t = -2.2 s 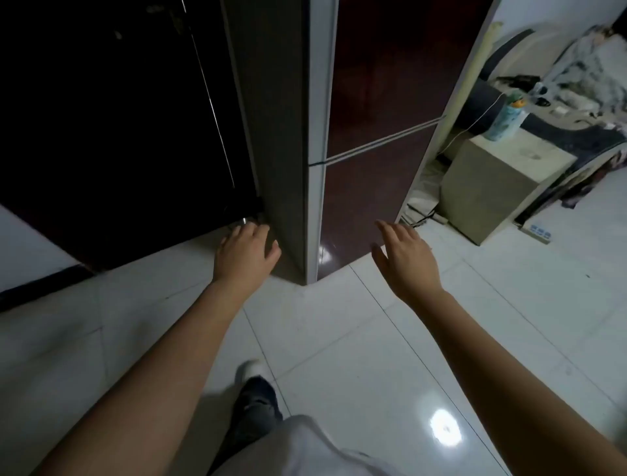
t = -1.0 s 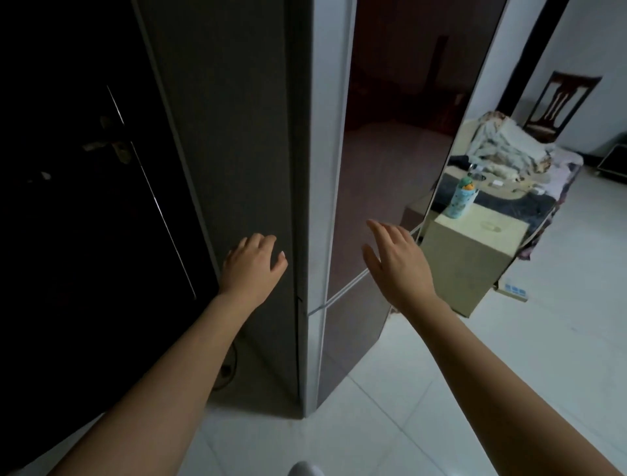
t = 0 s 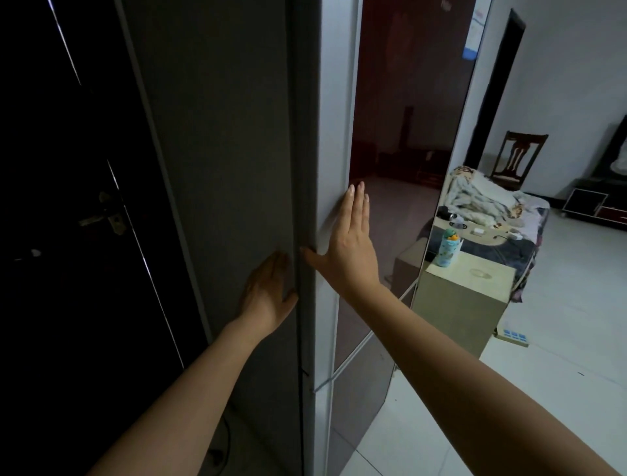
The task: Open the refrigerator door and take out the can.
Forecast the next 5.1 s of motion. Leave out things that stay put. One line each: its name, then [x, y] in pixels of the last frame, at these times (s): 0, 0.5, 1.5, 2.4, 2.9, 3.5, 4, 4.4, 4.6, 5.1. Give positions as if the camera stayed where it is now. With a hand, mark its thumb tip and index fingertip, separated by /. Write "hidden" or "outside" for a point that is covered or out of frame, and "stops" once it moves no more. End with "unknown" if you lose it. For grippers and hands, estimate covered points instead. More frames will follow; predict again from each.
dark red upper refrigerator door: [397, 157] [403, 164] [500, 183] [538, 189] [527, 187] [514, 188] [512, 187] [534, 191] [423, 185] [423, 185]
left hand: [297, 283]/[284, 247] [302, 290]/[289, 252] [517, 389]/[520, 325] [611, 355]/[607, 299] outside outside outside outside outside/[616, 336] [583, 411]/[543, 382]
right hand: [296, 246]/[353, 185] [307, 252]/[361, 194] [584, 337]/outside outside outside outside outside outside outside outside/[604, 347]

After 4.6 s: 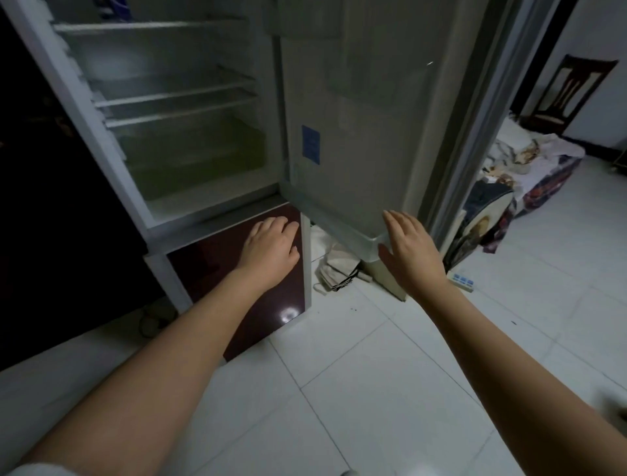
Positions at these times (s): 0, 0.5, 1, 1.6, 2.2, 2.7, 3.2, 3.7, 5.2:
blue Pepsi can: [113, 9] [113, 9] [113, 9] [113, 9] [113, 9] [113, 9] outside outside [287, 194]
left hand: [296, 242]/[295, 214] [222, 255]/[212, 236] [206, 191]/[192, 179] [163, 107]/[151, 96] [127, 36]/[109, 16] [122, 43]/[112, 27] [123, 46]/[113, 28] [127, 34]/[114, 16] [258, 212]/[274, 221]
right hand: [382, 243]/[387, 208] [303, 254]/[297, 227] [271, 184]/[270, 161] [210, 109]/[214, 93] [152, 21]/[154, 4] outside outside outside [279, 203]/[290, 183]

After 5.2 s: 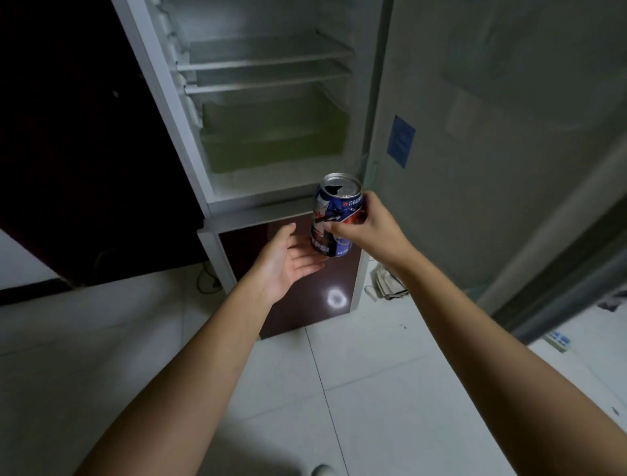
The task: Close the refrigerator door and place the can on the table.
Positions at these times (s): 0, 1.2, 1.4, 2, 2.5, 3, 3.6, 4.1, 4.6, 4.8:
dark red upper refrigerator door: [505, 128] [505, 128] [505, 128] [505, 128] [468, 136] [448, 147] [390, 145] [340, 112] [308, 97] [305, 85]
blue Pepsi can: [337, 215] outside outside outside outside outside outside [417, 334] [292, 261] [264, 228]
left hand: [298, 227]/[317, 239] outside outside outside outside [549, 349]/[567, 318] [450, 349]/[468, 305] [311, 317]/[329, 275] [229, 258]/[236, 221] [208, 248]/[213, 214]
right hand: [323, 225]/[344, 199] outside outside outside outside outside [590, 392]/[573, 323] [390, 338]/[400, 282] [286, 273]/[301, 235] [262, 242]/[277, 211]

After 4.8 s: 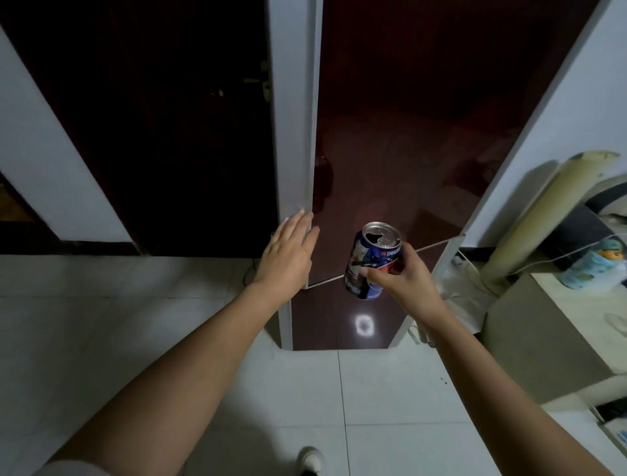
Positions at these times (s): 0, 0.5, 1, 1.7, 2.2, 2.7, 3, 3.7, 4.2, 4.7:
dark red upper refrigerator door: [426, 118] [407, 97] [407, 110] [393, 144] [393, 144] hidden hidden hidden hidden hidden
blue Pepsi can: [373, 260] [341, 212] [324, 200] [340, 245] outside hidden hidden hidden hidden hidden
left hand: [297, 261]/[311, 228] [278, 196]/[286, 167] [260, 201]/[278, 171] [315, 247]/[326, 245] [376, 441]/outside outside unknown
right hand: [360, 272]/[379, 241] [330, 220]/[347, 199] [310, 205]/[335, 190] [323, 250]/[356, 234] outside unknown

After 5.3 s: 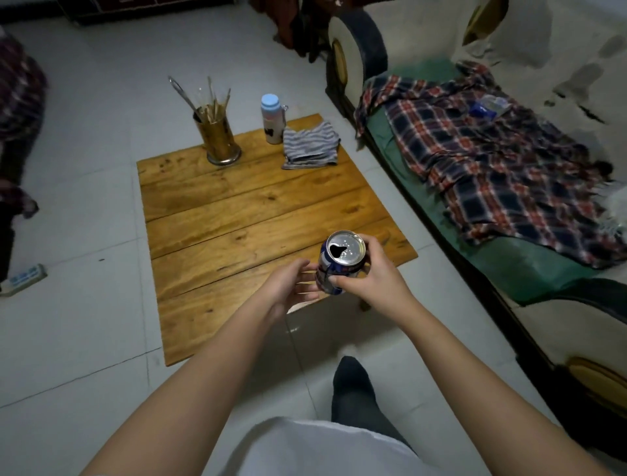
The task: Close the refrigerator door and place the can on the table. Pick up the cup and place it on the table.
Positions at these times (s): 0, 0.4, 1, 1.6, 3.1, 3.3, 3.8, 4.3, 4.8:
blue Pepsi can: [341, 262] [342, 202] [331, 190] [318, 203] [315, 206] [315, 206] [315, 206] hidden hidden
left hand: [307, 261]/[321, 268] [314, 218]/[325, 221] [315, 204]/[322, 204] [306, 218]/[311, 214] [259, 198]/[253, 189] [237, 228]/[224, 216] [147, 434]/[123, 438] outside outside
right hand: [328, 278]/[347, 236] [334, 220]/[337, 185] [324, 203]/[331, 179] [311, 214]/[321, 194] [319, 199]/[307, 181] [302, 219]/[283, 201] [210, 315]/[174, 307] outside outside

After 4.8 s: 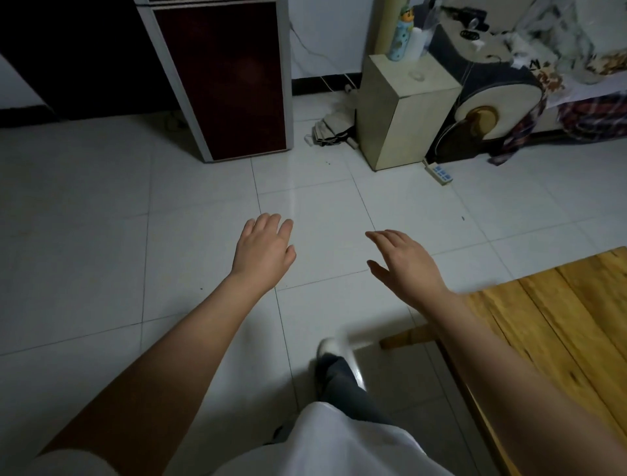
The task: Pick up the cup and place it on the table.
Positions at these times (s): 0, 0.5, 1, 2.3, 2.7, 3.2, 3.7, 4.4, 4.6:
clear plastic cup: [417, 74] [417, 74] [417, 74] [417, 74] [417, 74] [417, 74] [423, 74] [432, 58] [442, 46]
left hand: [284, 252]/[280, 234] [309, 136]/[306, 122] [318, 74]/[317, 65] [395, 18]/[396, 17] [406, 32]/[407, 30] [406, 68]/[409, 64] [396, 83]/[401, 78] [415, 64]/[416, 66] [428, 49]/[429, 55]
right hand: [372, 262]/[371, 234] [377, 162]/[378, 143] [372, 89]/[377, 74] [426, 29]/[433, 26] [429, 45]/[436, 45] [418, 71]/[432, 70] [415, 69]/[432, 68] [425, 53]/[442, 51] [433, 41]/[450, 38]

